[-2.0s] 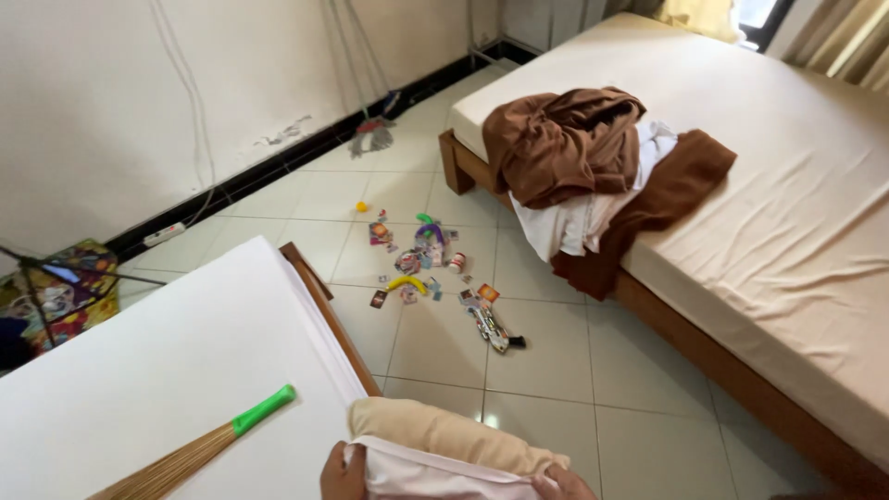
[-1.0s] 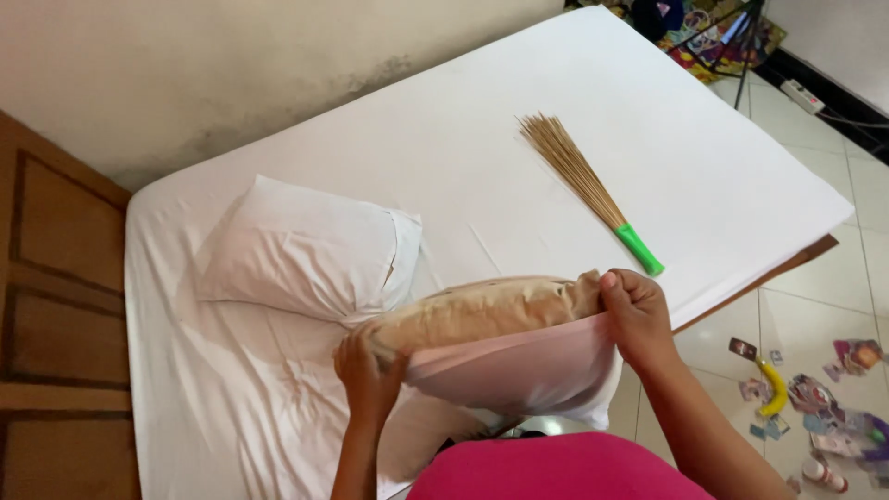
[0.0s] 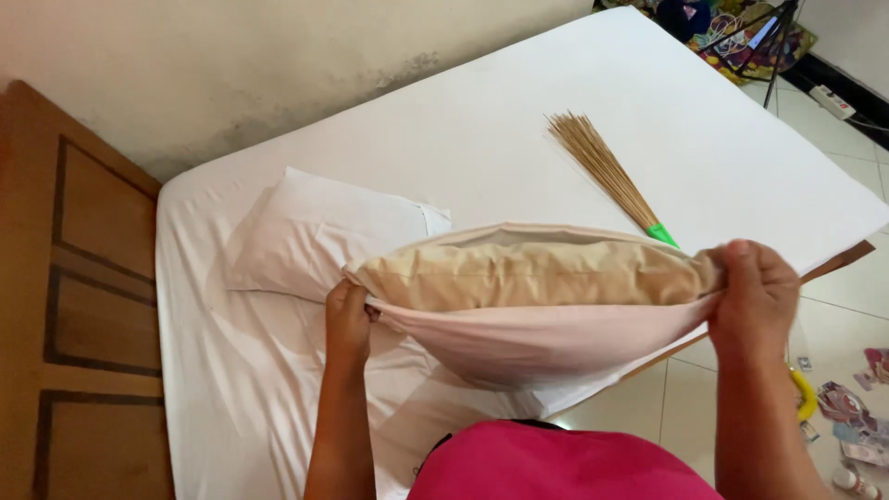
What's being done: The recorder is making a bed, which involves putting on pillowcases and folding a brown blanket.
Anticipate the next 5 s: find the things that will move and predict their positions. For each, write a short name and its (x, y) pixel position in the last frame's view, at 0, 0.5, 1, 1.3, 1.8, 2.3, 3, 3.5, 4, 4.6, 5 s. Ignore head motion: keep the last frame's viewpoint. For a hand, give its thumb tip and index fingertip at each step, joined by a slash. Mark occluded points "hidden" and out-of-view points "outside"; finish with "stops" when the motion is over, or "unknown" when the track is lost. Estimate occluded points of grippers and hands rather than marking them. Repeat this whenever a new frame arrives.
beige pillow in white pillowcase: (535, 303) (495, 338) (472, 364) (465, 345) (487, 362) (539, 347) (496, 309) (498, 316) (482, 331) (469, 331) (429, 316)
left hand: (361, 282)/(374, 292) (328, 340)/(339, 347) (315, 303)/(363, 331) (306, 316)/(330, 319) (345, 366)/(338, 344) (413, 319)/(417, 271) (399, 302)/(387, 288) (394, 314)/(388, 311) (359, 296)/(337, 287) (390, 339)/(405, 331) (420, 314)/(443, 308)
right hand: (732, 246)/(710, 260) (723, 275)/(673, 280) (609, 285)/(571, 312) (609, 317)/(597, 326) (624, 378)/(610, 347) (662, 335)/(667, 318) (586, 284)/(598, 282) (623, 292)/(629, 290) (623, 304)/(639, 309) (555, 322)/(559, 309) (476, 344)/(473, 327)

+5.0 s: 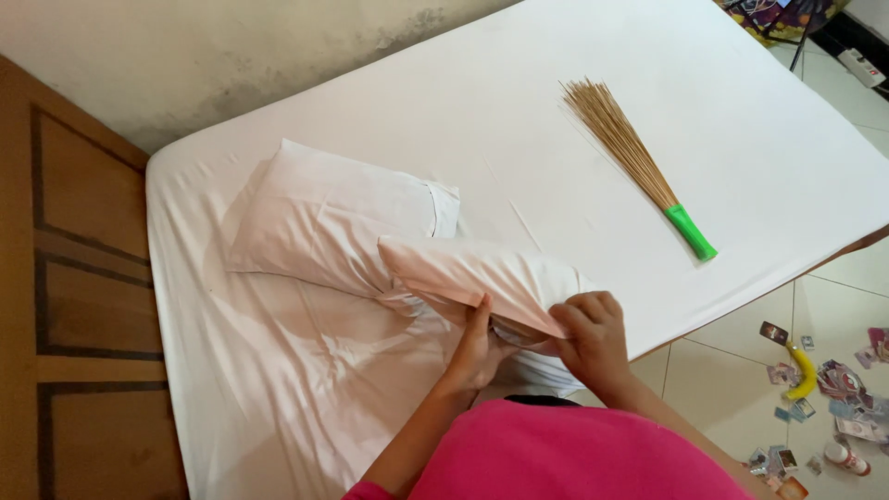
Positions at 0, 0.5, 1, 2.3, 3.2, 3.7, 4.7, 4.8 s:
beige pillow in white pillowcase: (497, 299) (504, 280) (518, 226) (553, 355) (550, 327) (531, 320) (544, 309) (543, 308)
left hand: (486, 296)/(504, 290) (467, 246)/(478, 259) (529, 163)/(530, 183) (506, 365)/(508, 350) (437, 329)/(420, 332) (403, 321)/(396, 338) (419, 329)/(404, 336) (416, 325)/(404, 335)
right hand: (556, 329)/(555, 311) (573, 301)/(581, 276) (530, 354)/(523, 327) (594, 309)/(619, 316) (674, 308)/(672, 294) (667, 267)/(671, 269) (693, 236)/(692, 244) (686, 243)/(688, 253)

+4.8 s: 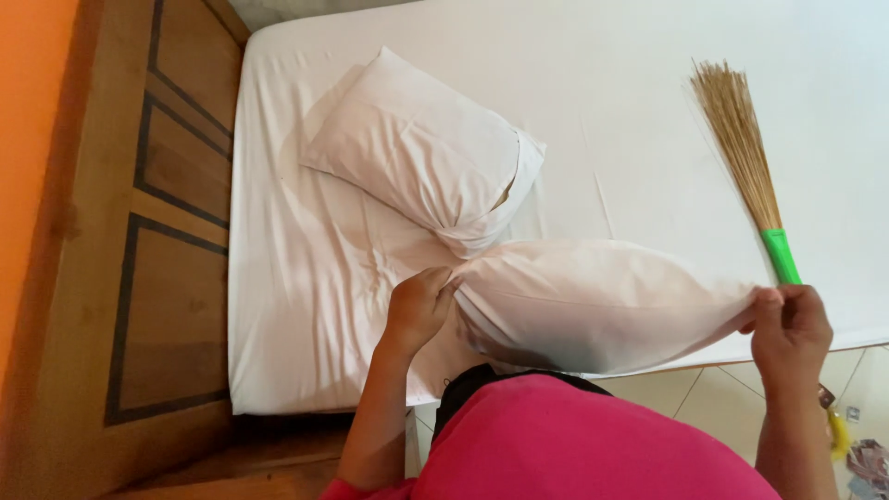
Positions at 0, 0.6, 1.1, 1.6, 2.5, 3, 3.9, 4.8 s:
beige pillow in white pillowcase: (590, 306) (580, 298) (665, 336) (582, 280) (514, 326) (519, 304) (556, 335) (513, 320)
left hand: (460, 281)/(444, 287) (425, 235)/(417, 252) (457, 230)/(446, 259) (367, 224)/(371, 250) (386, 265)/(420, 249) (388, 295)/(396, 300) (482, 294)/(512, 297) (387, 303)/(389, 290)
right hand: (769, 288)/(766, 299) (796, 335)/(771, 359) outside (840, 310)/(816, 331) (679, 263)/(629, 278) (688, 215)/(667, 235) (644, 285)/(618, 266) (640, 259)/(633, 254)

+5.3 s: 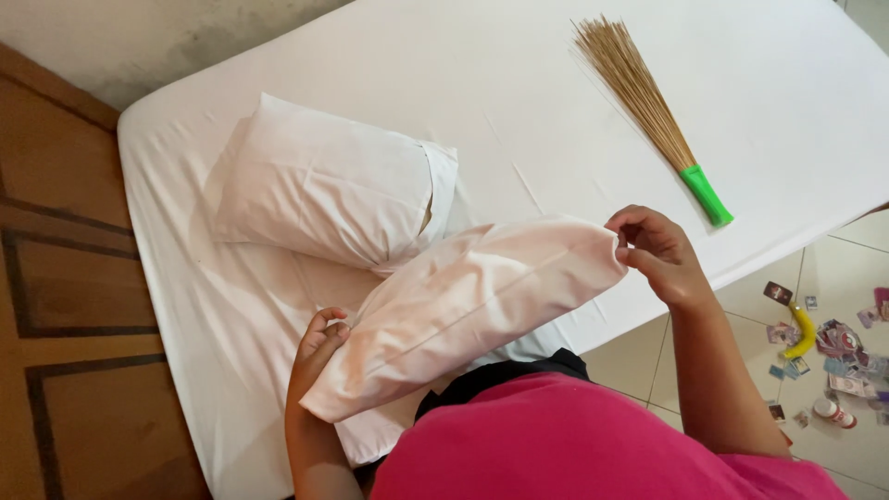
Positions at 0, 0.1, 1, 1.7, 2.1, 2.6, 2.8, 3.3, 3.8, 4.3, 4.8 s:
beige pillow in white pillowcase: (465, 308) (467, 310) (522, 235) (464, 245) (453, 248) (451, 253) (410, 271) (432, 255) (467, 339) (479, 344) (478, 323)
left hand: (346, 330)/(344, 314) (347, 327)/(347, 313) (341, 331)/(335, 307) (325, 331)/(327, 321) (312, 345)/(315, 339) (291, 309)/(303, 325) (189, 288)/(224, 305) (166, 247)/(202, 294) (318, 396)/(327, 391) (384, 424)/(385, 426) (380, 332)/(389, 314)
right hand: (623, 253)/(614, 230) (611, 249)/(606, 235) (681, 177)/(676, 172) (623, 190)/(626, 147) (586, 145)/(581, 126) (589, 142)/(583, 156) (560, 160)/(556, 182) (583, 103)/(572, 134) (598, 233)/(581, 244) (593, 329)/(600, 332) (532, 250)/(528, 249)

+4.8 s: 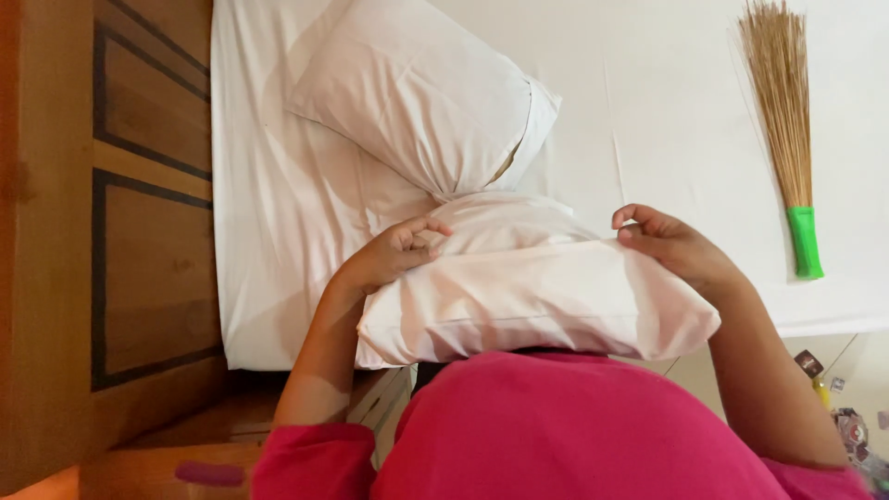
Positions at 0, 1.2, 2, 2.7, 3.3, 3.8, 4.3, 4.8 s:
beige pillow in white pillowcase: (528, 289) (396, 213) (215, 129) (244, 139) stops
plump white pillow: (424, 100) (424, 100) (424, 100) (424, 100) (335, 77) (466, 272) (525, 274) (475, 264)
left hand: (438, 261)/(450, 246) (332, 264)/(332, 258) (145, 119)/(118, 109) (306, 243)/(301, 232) (382, 249)/(343, 199) (421, 267)/(424, 250) (426, 269)/(430, 248) (283, 250)/(305, 253)
right hand: (625, 240)/(621, 238) (485, 231)/(480, 230) (294, 121)/(303, 132) (446, 202)/(465, 211) (415, 136)/(417, 136) (508, 273)/(509, 281) (665, 201)/(664, 188) (613, 191)/(608, 188)

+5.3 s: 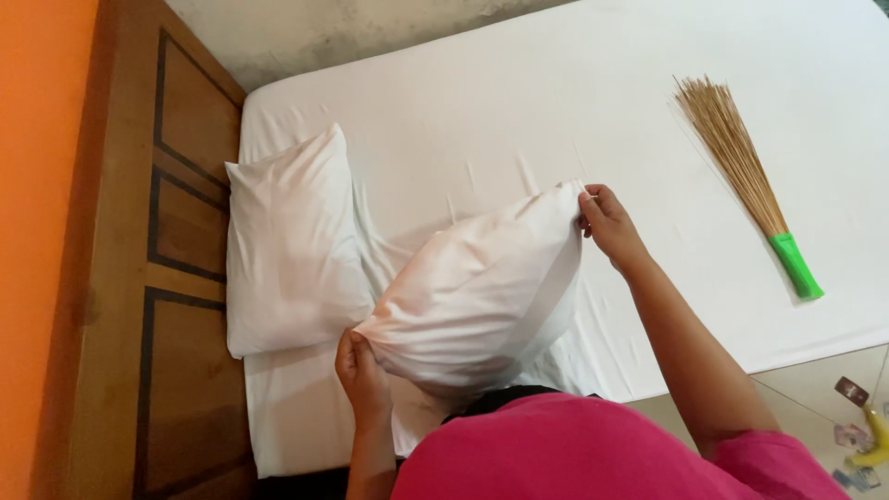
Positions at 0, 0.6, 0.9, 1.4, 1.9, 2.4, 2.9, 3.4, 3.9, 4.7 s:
plump white pillow: (475, 292) (474, 298) (518, 276) (523, 299) (487, 280) (515, 285) (514, 356) (518, 357) (519, 354) (485, 357)
left hand: (354, 332)/(371, 347) (341, 313)/(356, 317) (293, 290)/(319, 295) (344, 272)/(368, 280) (289, 265)/(322, 266) (314, 297)/(328, 314) (399, 340)/(412, 329) (433, 330)/(435, 332) (411, 330)/(416, 315) (363, 380)/(355, 374)
right hand: (580, 196)/(572, 196) (588, 215)/(586, 228) (696, 220)/(690, 248) (688, 231)/(669, 239) (647, 219)/(628, 228) (706, 240)/(693, 259) (623, 276)/(601, 291) (552, 302)/(553, 317) (581, 297)/(581, 308) (537, 321)/(531, 315)

